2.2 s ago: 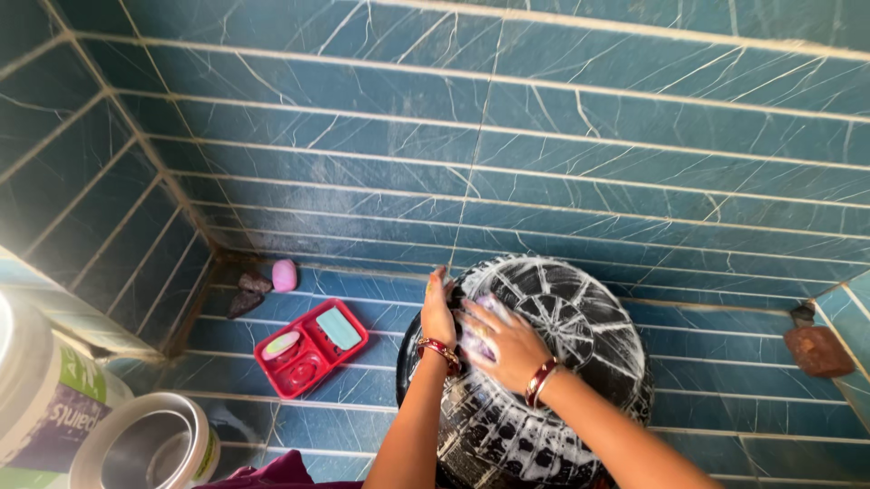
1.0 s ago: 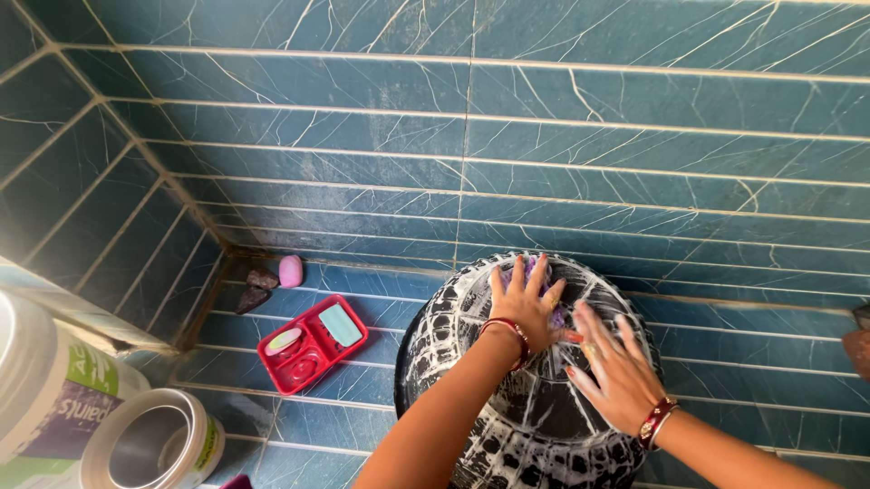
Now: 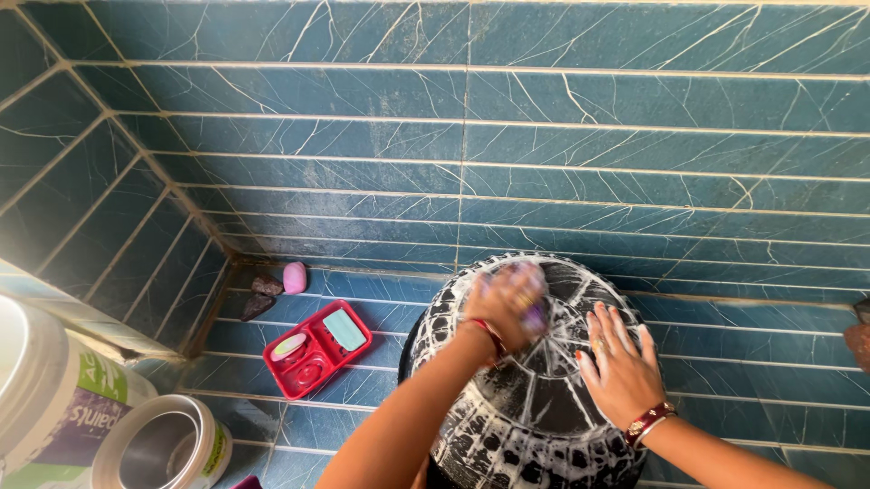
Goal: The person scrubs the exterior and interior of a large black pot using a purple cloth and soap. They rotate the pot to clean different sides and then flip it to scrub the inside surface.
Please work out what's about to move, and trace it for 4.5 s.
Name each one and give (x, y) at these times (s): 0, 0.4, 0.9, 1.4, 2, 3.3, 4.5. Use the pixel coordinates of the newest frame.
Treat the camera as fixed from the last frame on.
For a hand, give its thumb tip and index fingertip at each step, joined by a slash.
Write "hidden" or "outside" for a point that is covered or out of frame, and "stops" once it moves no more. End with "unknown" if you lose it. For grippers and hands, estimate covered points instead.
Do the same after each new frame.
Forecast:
purple cloth: (525, 300) (509, 336) (586, 303) (480, 316) (574, 330) (583, 361) (593, 362)
left hand: (552, 330)/(542, 283) (542, 377)/(528, 312) (600, 330)/(602, 285) (504, 341)/(486, 288) (597, 369)/(597, 313) (600, 368)/(589, 365) (471, 291)/(465, 274)
right hand: (581, 355)/(594, 312) (588, 349)/(605, 306) (610, 347)/(630, 312) (607, 349)/(619, 320) (604, 344)/(623, 315) (598, 331)/(569, 345) (567, 382)/(543, 346)

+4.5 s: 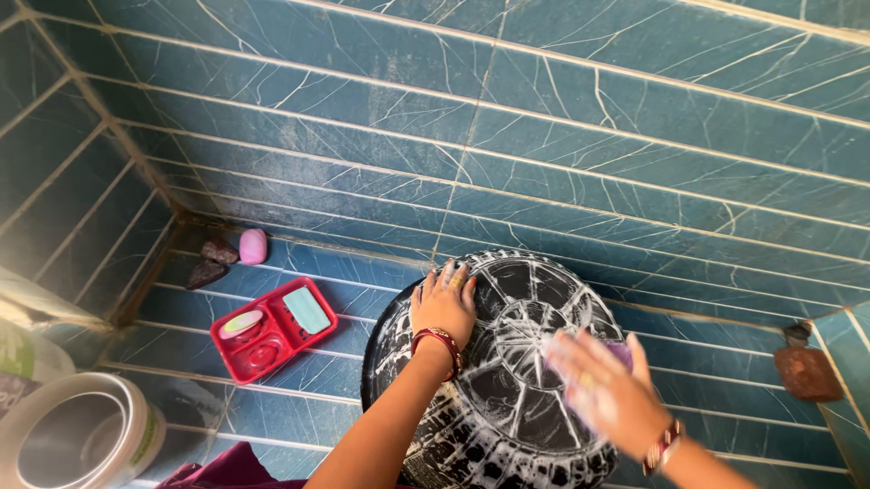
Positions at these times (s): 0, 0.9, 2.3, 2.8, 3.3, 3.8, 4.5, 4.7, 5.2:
purple cloth: (593, 369) (580, 336) (558, 400) (544, 281) (532, 428) (591, 341) (580, 342) (543, 284) (590, 382)
left hand: (471, 282)/(464, 263) (466, 286)/(464, 268) (456, 274)/(470, 261) (455, 277)/(463, 260) (493, 301)/(475, 265) (493, 299)/(488, 268) (480, 300)/(486, 261) (474, 290)/(478, 260) (471, 289)/(472, 267)
right hand: (563, 386)/(544, 349) (568, 352)/(558, 310) (552, 436)/(527, 388) (498, 290)/(497, 263) (520, 466)/(489, 400) (585, 332)/(589, 299) (569, 354)/(557, 316) (529, 303)/(525, 265) (584, 398)/(567, 353)

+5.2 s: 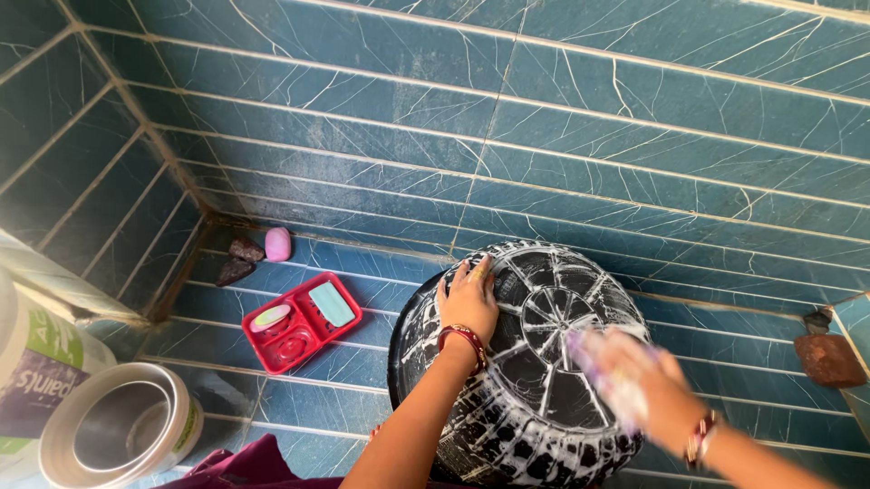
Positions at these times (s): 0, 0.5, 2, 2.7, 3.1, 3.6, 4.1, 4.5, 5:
purple cloth: (608, 367) (511, 302) (599, 294) (602, 290) (536, 380) (579, 315) (599, 312) (556, 362) (531, 372)
right hand: (602, 382)/(584, 339) (508, 336)/(490, 288) (582, 310)/(582, 275) (586, 304)/(584, 269) (532, 415)/(509, 382) (559, 337)/(555, 300) (579, 330)/(570, 301) (542, 382)/(533, 348) (513, 397)/(503, 344)

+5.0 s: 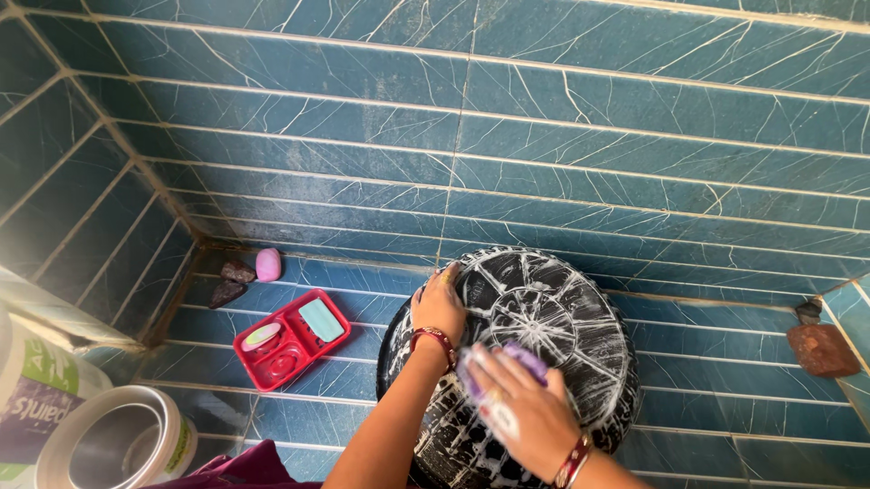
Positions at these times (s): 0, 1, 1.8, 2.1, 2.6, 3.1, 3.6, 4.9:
purple cloth: (500, 375) (569, 324) (495, 304) (551, 267) (561, 337) (572, 348) (502, 296) (522, 342)
left hand: (449, 287)/(455, 265) (451, 288)/(456, 269) (447, 276)/(429, 261) (466, 283)/(436, 269) (463, 283)/(447, 273) (465, 284)/(449, 272) (456, 279)/(450, 270) (472, 289)/(448, 272)
right hand: (484, 400)/(472, 350) (560, 352)/(551, 324) (479, 321)/(464, 295) (535, 286)/(534, 246) (534, 351)/(552, 309) (562, 378)/(539, 339) (484, 323)/(485, 281) (514, 363)/(507, 325)

